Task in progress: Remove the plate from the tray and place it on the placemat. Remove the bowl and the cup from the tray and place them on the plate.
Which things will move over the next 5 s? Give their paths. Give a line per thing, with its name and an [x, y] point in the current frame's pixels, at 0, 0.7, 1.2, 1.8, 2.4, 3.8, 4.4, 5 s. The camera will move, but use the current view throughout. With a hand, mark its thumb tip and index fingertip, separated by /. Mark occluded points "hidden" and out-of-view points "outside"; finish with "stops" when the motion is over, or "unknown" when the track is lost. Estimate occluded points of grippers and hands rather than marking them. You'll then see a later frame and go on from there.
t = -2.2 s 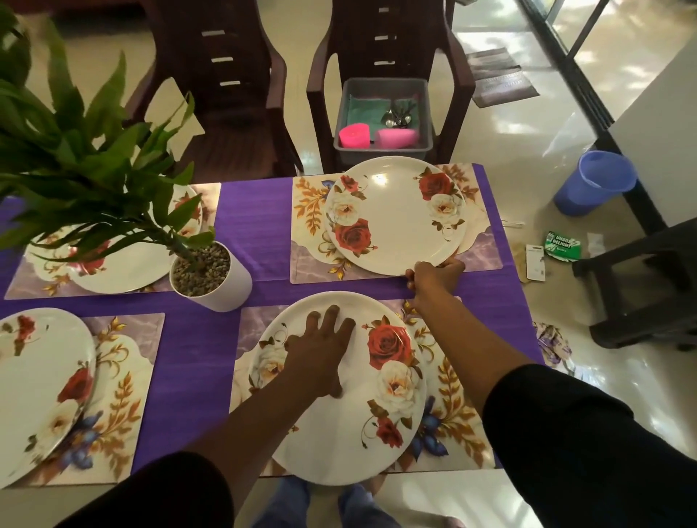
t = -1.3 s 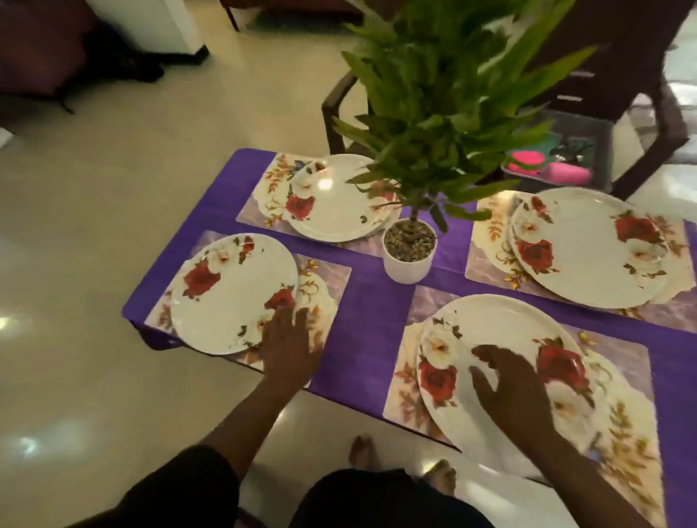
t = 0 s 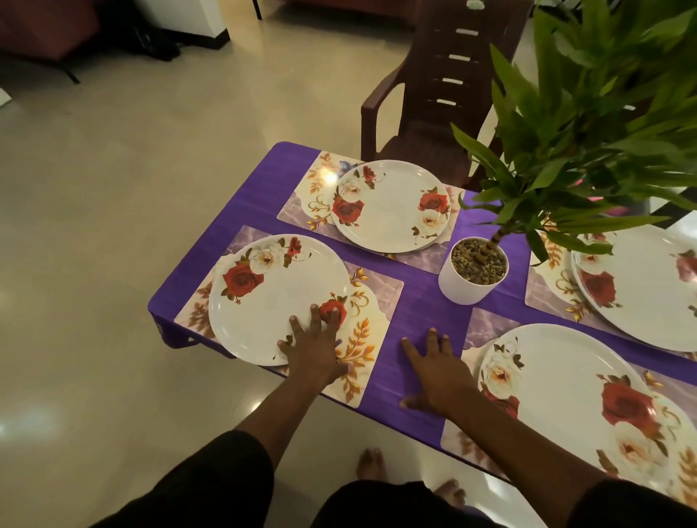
small pink bowl: [567, 184] [567, 184] [567, 184] [567, 184] [567, 184] [567, 184] [560, 188] [657, 120]
small pink bowl: [564, 190] [564, 190] [564, 190] [564, 190] [564, 190] [564, 190] [561, 190] [654, 130]
left hand: [354, 364]/[331, 307] [571, 390]/[573, 388] outside outside outside [645, 165]/[641, 175] [607, 177]/[606, 186] outside/[635, 111]
right hand: [400, 403]/[404, 334] [585, 364]/[572, 360] outside outside outside [615, 174]/[615, 178] [571, 183]/[561, 188] [645, 135]/[646, 138]

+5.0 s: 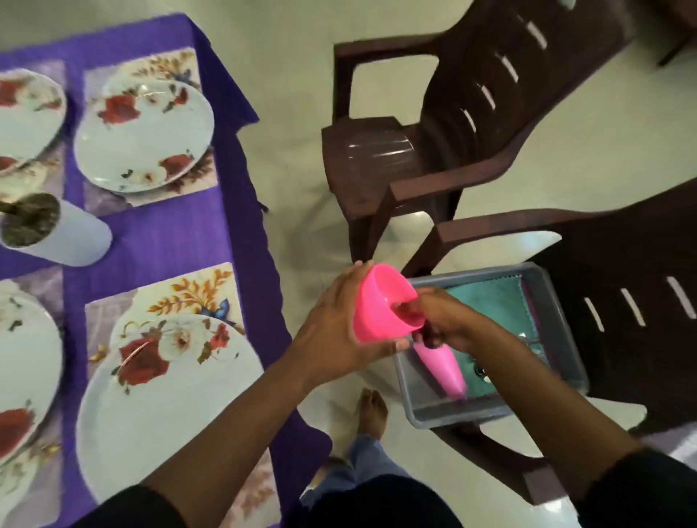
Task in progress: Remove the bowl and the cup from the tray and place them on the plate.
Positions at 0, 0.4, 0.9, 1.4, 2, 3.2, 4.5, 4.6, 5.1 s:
small pink bowl: [390, 300] [210, 399] [107, 482] [118, 377] [121, 381] [124, 367] stops
small pink bowl: hidden hidden hidden [43, 502] [37, 521] [110, 178] [107, 101] stops
small pink bowl: hidden hidden hidden hidden hidden [96, 217] [85, 116] [79, 101] [83, 66]
small pink bowl: [377, 308] [193, 419] [88, 508] [56, 516] outside [111, 233] [109, 137] [102, 121] [113, 101]
left hand: [407, 347]/[370, 261] [194, 456]/[167, 349] outside/[58, 427] [41, 512]/[10, 461] [55, 509]/outside [126, 196]/[60, 206] outside/[72, 112] outside/[69, 92] [11, 75]/[64, 95]
right hand: [400, 312]/[400, 317] [244, 385]/[234, 422] [34, 490]/[94, 446] [77, 428]/[102, 349] [141, 415]/[77, 352] [105, 167]/[89, 165] [79, 100]/[48, 111] [79, 91]/[47, 107] [82, 46]/[45, 52]

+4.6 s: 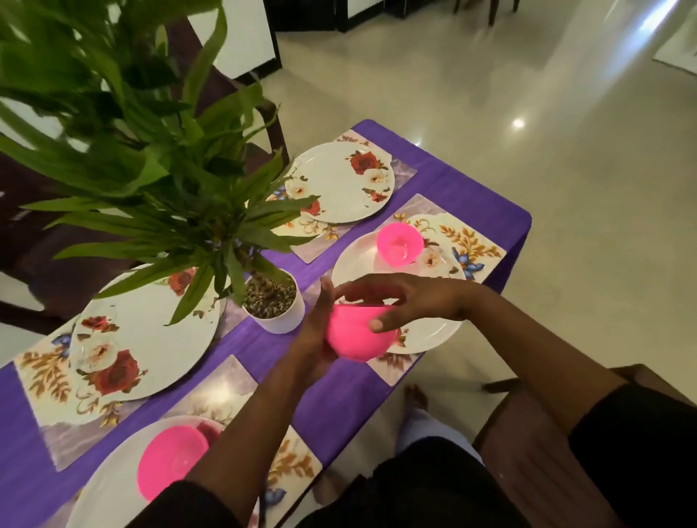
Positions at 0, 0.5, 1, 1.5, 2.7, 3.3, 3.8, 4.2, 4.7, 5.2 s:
small pink bowl: [362, 322] [396, 258] [433, 212] [473, 141] [394, 74] [315, 94] [303, 147] [315, 170] [337, 204] [325, 194]
small pink bowl: [359, 339] [398, 272] [433, 220] [467, 166] [388, 124] [355, 148] [363, 138] [375, 151] [375, 149] [341, 174]
left hand: [341, 276]/[369, 283] [358, 223]/[375, 238] [419, 183]/[424, 204] [461, 130]/[453, 149] [383, 102]/[371, 125] [356, 138]/[356, 150] [373, 126]/[373, 137] [393, 139]/[389, 152] [392, 132]/[394, 148] [340, 158]/[356, 174]
right hand: [368, 323]/[342, 291] [418, 252]/[394, 224] [452, 210]/[431, 175] [491, 135]/[475, 108] [416, 66]/[384, 52] [334, 69]/[298, 86] [324, 122]/[291, 139] [333, 141]/[310, 168] [334, 173]/[330, 201] [321, 112]/[330, 132]

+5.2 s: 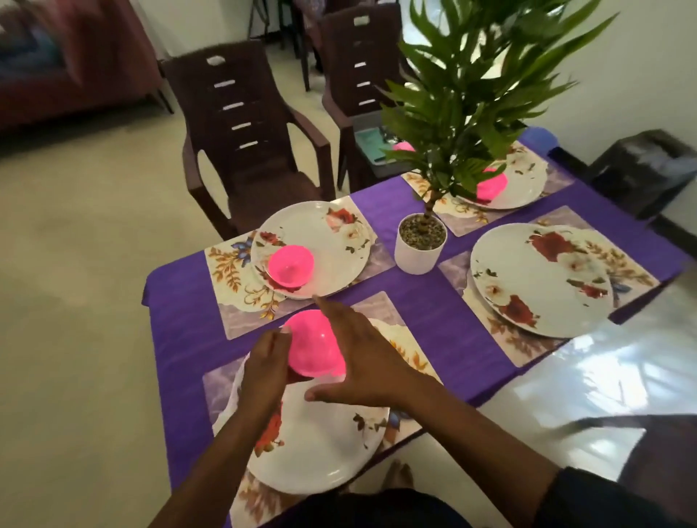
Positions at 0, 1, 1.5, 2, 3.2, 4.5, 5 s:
small pink bowl: [341, 341] [372, 327] [372, 327] [352, 333] [345, 338] stops
small pink bowl: [313, 343] [528, 239] [534, 237] stops
left hand: [308, 338]/[296, 330] [456, 286]/[452, 285] [447, 288]/[443, 282] [380, 353]/[322, 316] [510, 275]/[511, 262] [568, 269]/[519, 273] [582, 239]/[563, 246]
right hand: [305, 389]/[317, 296] [521, 255]/[544, 223] [500, 250]/[512, 216] [437, 345]/[414, 303] [550, 257]/[536, 248] [497, 174]/[493, 177] [542, 154]/[535, 163]

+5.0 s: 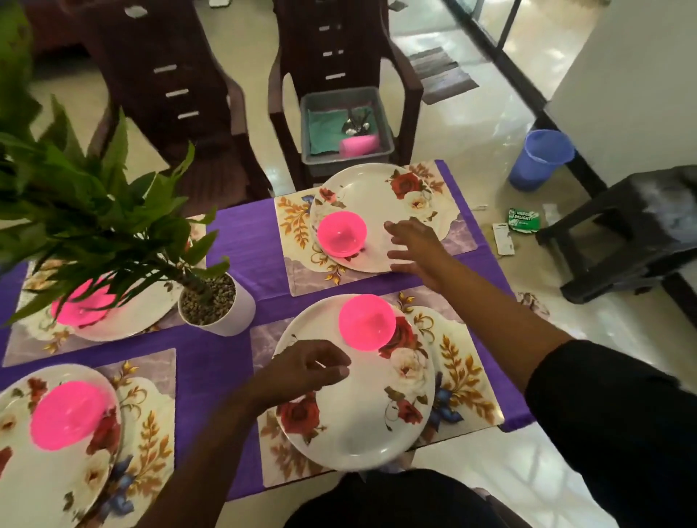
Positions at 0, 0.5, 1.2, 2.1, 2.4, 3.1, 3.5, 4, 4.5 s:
translucent pink cup: [355, 146] [355, 146] [355, 146] [355, 146] [355, 146] [355, 146] [349, 147] [347, 155] [330, 74]
stack of pink cups: [360, 145] [360, 145] [360, 145] [360, 145] [360, 145] [360, 145] [350, 149] [349, 158] [339, 86]
left hand: [348, 371]/[347, 363] [422, 301]/[426, 299] [513, 275]/[520, 270] [565, 197]/[561, 190] [529, 157]/[520, 157] [395, 100]/[391, 97] [373, 105]/[369, 97] [359, 117]/[354, 113] [360, 55]/[319, 67]
right hand: [384, 224]/[395, 227] [508, 258]/[486, 271] [581, 258]/[573, 262] [584, 179]/[573, 178] [534, 139]/[523, 139] [407, 106]/[393, 103] [364, 133]/[347, 131] [356, 150]/[338, 145] [332, 55]/[310, 49]

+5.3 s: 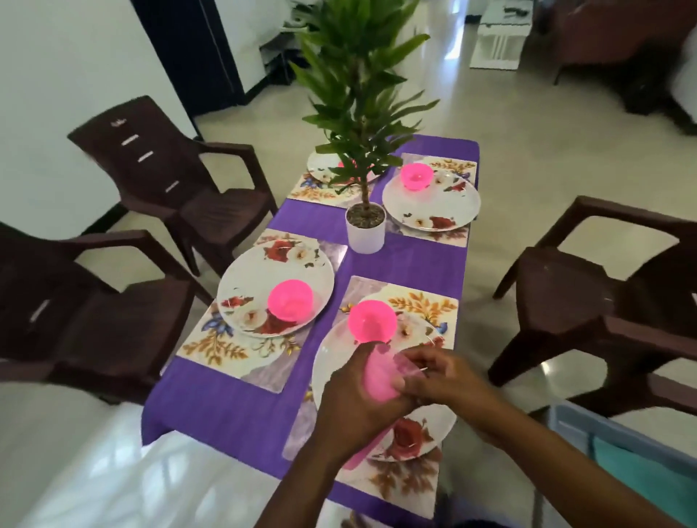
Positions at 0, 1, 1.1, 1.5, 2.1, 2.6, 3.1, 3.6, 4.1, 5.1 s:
translucent pink cup: [387, 376] [359, 272] stops
translucent pink cup: hidden [357, 372] [355, 372] [355, 367] [396, 299] [436, 208] [452, 139] [437, 119] [420, 128] [443, 96]
stack of pink cups: [376, 397] [345, 418] [344, 417] [347, 401] [380, 319] [422, 245] [428, 202] [428, 170] [411, 154] [417, 133]
left hand: [425, 392]/[392, 348] [388, 375]/[334, 364] [388, 374]/[333, 364] [391, 370]/[339, 353] [418, 307]/[384, 289] [458, 221]/[428, 212] [467, 171]/[428, 169] [460, 147]/[424, 145] [437, 124]/[403, 129] [445, 107]/[411, 113]
right hand: [396, 385]/[395, 365] [358, 287]/[360, 257] [358, 288]/[361, 257] [365, 266]/[372, 222] [394, 310]/[382, 296] [437, 206]/[421, 210] [453, 129]/[441, 123] [433, 129]/[431, 109] [418, 141]/[410, 126] [433, 107]/[410, 113]

